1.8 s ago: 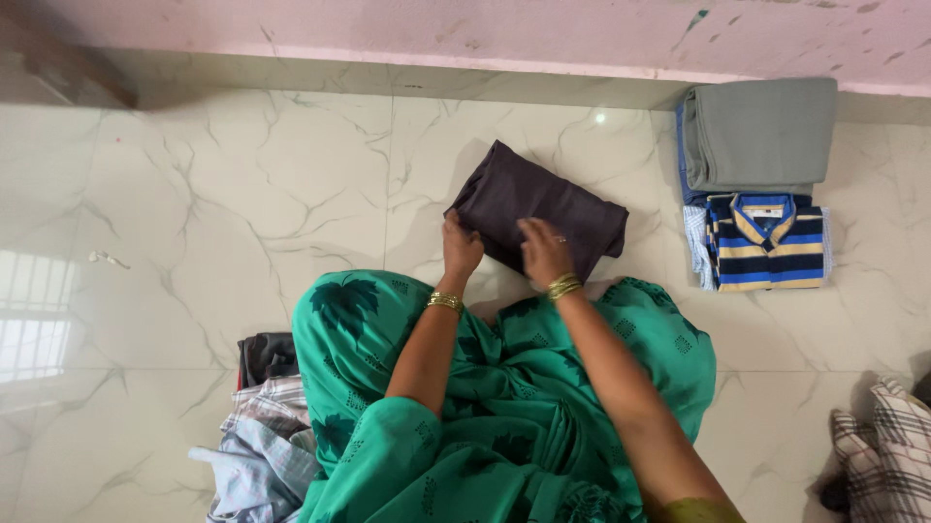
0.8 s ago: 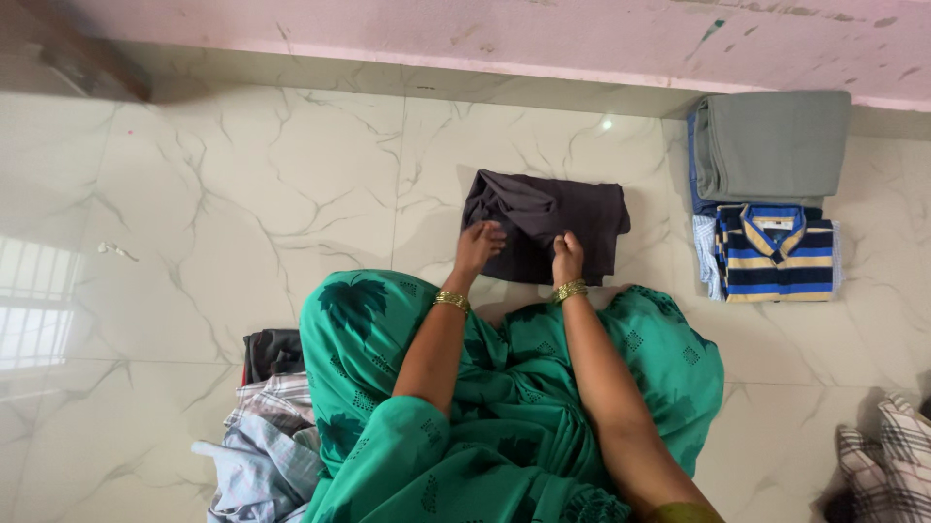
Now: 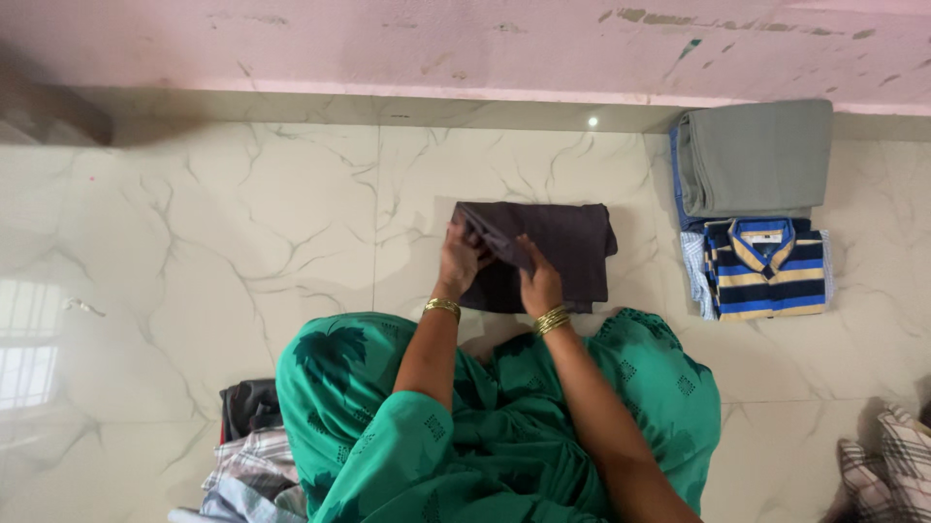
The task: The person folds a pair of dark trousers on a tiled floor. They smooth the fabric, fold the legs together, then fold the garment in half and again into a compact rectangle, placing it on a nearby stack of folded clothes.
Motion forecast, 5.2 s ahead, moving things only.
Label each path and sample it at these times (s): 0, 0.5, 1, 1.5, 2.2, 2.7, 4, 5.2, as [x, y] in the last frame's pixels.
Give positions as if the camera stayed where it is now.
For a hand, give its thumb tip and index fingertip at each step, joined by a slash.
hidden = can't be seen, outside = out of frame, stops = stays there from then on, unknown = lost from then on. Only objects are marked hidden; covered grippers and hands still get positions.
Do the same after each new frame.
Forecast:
left hand: [449, 222]/[473, 214] [474, 236]/[441, 213] [473, 245]/[435, 225] [461, 237]/[435, 211] [461, 237]/[423, 207] [522, 280]/[501, 233] [465, 242]/[430, 219] [502, 271]/[494, 245]
right hand: [523, 267]/[524, 240] [494, 291]/[507, 271] [581, 258]/[599, 249] [574, 286]/[582, 273] [591, 288]/[625, 258] [498, 265]/[499, 234] [569, 239]/[586, 218] [512, 271]/[517, 239]

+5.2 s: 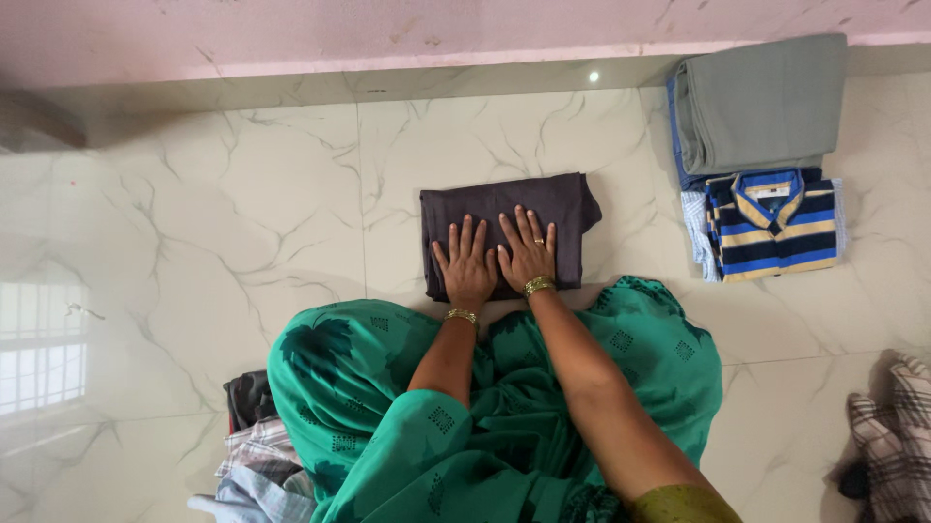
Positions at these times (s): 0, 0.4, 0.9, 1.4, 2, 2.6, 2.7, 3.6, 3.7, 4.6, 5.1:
left hand: [490, 248]/[481, 221] [466, 243]/[441, 218] [463, 256]/[418, 259] [459, 259]/[422, 248] [401, 227]/[382, 232] [497, 259]/[483, 217] [492, 256]/[480, 217] [517, 270]/[492, 236] [516, 256]/[496, 229] [461, 221]/[420, 197] [488, 240]/[472, 203]
right hand: [502, 247]/[505, 213] [536, 230]/[559, 202] [551, 237]/[582, 214] [576, 236]/[588, 218] [593, 218]/[606, 206] [479, 255]/[480, 223] [464, 261]/[462, 227] [555, 232]/[573, 206] [531, 235]/[545, 205] [493, 253]/[500, 221] [486, 218]/[489, 188]

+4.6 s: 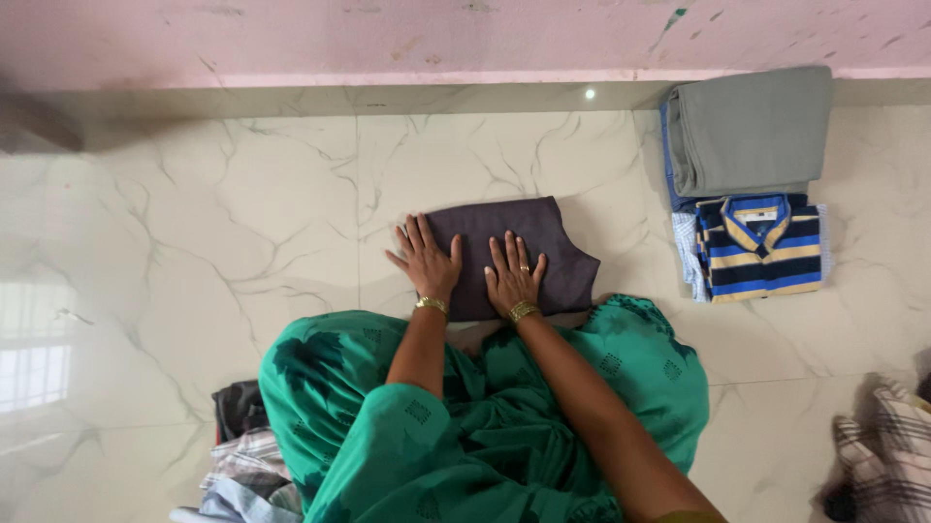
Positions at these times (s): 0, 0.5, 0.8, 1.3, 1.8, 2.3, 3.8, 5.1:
left hand: [456, 238]/[417, 215] [483, 257]/[467, 221] [479, 241]/[450, 211] [464, 250]/[446, 222] [464, 277]/[421, 254] [448, 262]/[405, 242] [480, 241]/[438, 205] [457, 222]/[428, 195]
right hand: [488, 270]/[494, 238] [481, 235]/[484, 206] [504, 222]/[522, 191] [539, 249]/[566, 221] [541, 260]/[579, 241] [544, 258]/[578, 233] [514, 236]/[536, 202] [530, 214]/[553, 191]

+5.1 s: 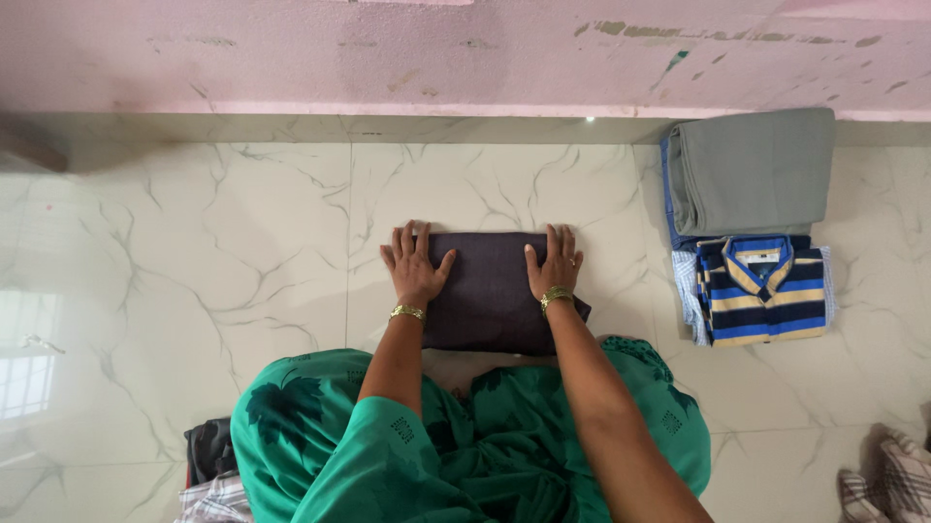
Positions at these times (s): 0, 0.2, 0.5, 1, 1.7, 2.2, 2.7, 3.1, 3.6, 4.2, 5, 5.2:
dark purple folded trousers: [489, 292] [489, 292] [489, 292] [489, 292] [489, 292] [489, 292] [489, 292] [485, 299] [485, 274] [485, 252] stops
left hand: [453, 255]/[424, 226] [450, 252]/[423, 225] [438, 250]/[418, 227] [448, 261]/[434, 233] [485, 271]/[455, 233] [460, 247]/[429, 222] [441, 256]/[405, 230] [443, 282]/[407, 279] [432, 268]/[422, 253] [397, 262]/[387, 249] [495, 298]/[487, 263] [504, 307]/[488, 270]
right hand: [528, 248]/[552, 226] [532, 247]/[553, 226] [542, 255]/[560, 229] [516, 268]/[533, 236] [506, 263]/[522, 230] [514, 250]/[535, 222] [535, 262]/[562, 238] [535, 278]/[560, 282] [539, 268]/[545, 259] [577, 268]/[573, 256] [496, 233]/[510, 204] [502, 237]/[517, 207]

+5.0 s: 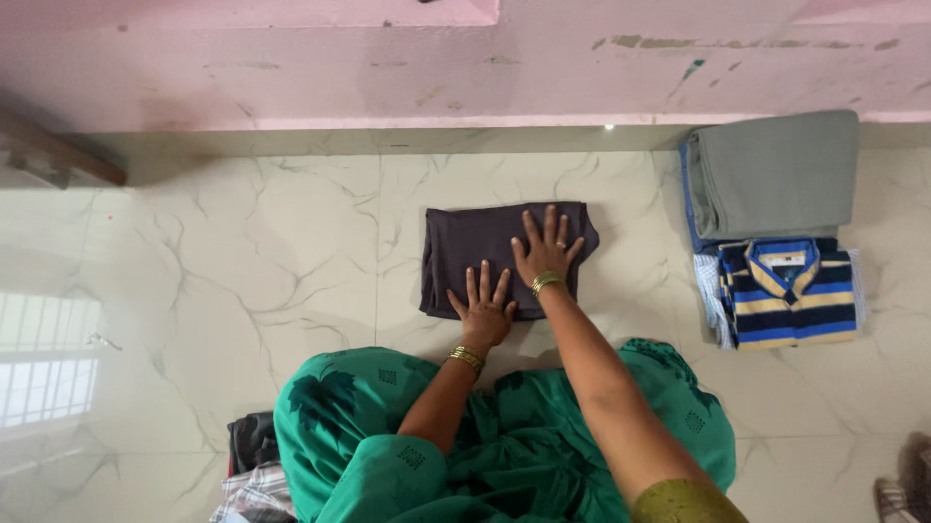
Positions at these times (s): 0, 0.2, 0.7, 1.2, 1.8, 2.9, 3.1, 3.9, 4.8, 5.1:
dark purple folded trousers: [505, 260] [506, 266] [512, 310] [508, 319] [508, 320] [510, 309] [507, 282] [508, 276] [507, 280] [513, 301]
left hand: [515, 305]/[506, 271] [524, 314]/[508, 278] [526, 335]/[511, 309] [532, 324]/[515, 288] [500, 298]/[473, 267] [471, 309]/[430, 309] [455, 295]/[426, 290] [461, 296]/[424, 299] [458, 325]/[430, 298] [464, 339]/[430, 315]
right hand: [515, 241]/[528, 213] [521, 245]/[535, 216] [522, 299]/[536, 267] [516, 315]/[521, 281] [513, 299]/[537, 264] [550, 327]/[581, 287] [565, 300]/[594, 278] [507, 318]/[488, 296] [552, 300]/[576, 272] [569, 327]/[588, 306]

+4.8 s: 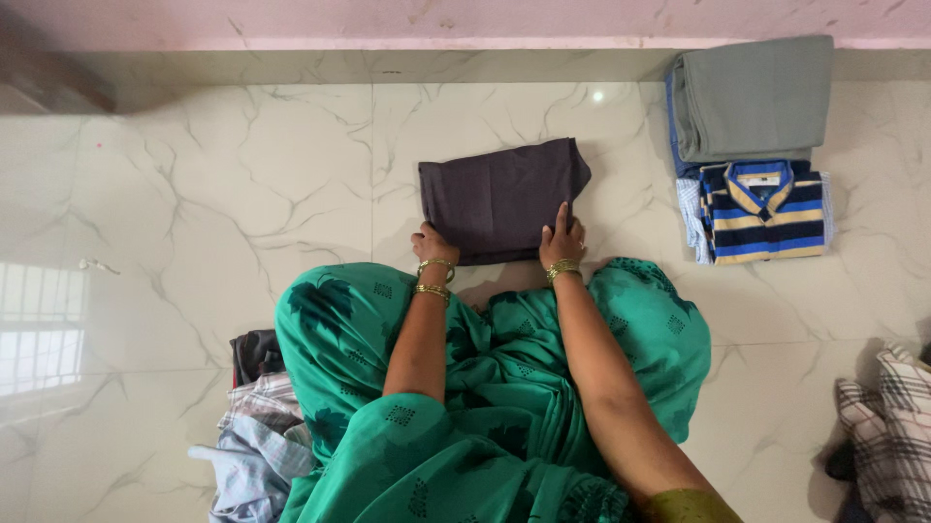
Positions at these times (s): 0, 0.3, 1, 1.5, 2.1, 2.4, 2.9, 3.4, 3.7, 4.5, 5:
dark purple folded trousers: [499, 202] [504, 222] [510, 218] [510, 218] [510, 218] [510, 218] [510, 218] [510, 218] [510, 218] [510, 224] [508, 207]
left hand: [451, 251]/[424, 226] [456, 263]/[424, 241] [509, 239]/[501, 203] [507, 244]/[484, 192] [503, 244]/[460, 182] [504, 243]/[460, 181] [476, 227]/[462, 181] [505, 246]/[459, 184] [505, 244]/[457, 182] [489, 266]/[451, 215] [496, 235]/[483, 201]
right hand: [542, 224]/[566, 196] [557, 249]/[576, 231] [492, 236]/[492, 207] [509, 228]/[514, 200] [509, 226]/[514, 198] [509, 226]/[514, 198] [474, 217]/[475, 190] [533, 192]/[550, 170] [543, 201]/[565, 174] [548, 238]/[579, 212] [509, 226]/[520, 195]

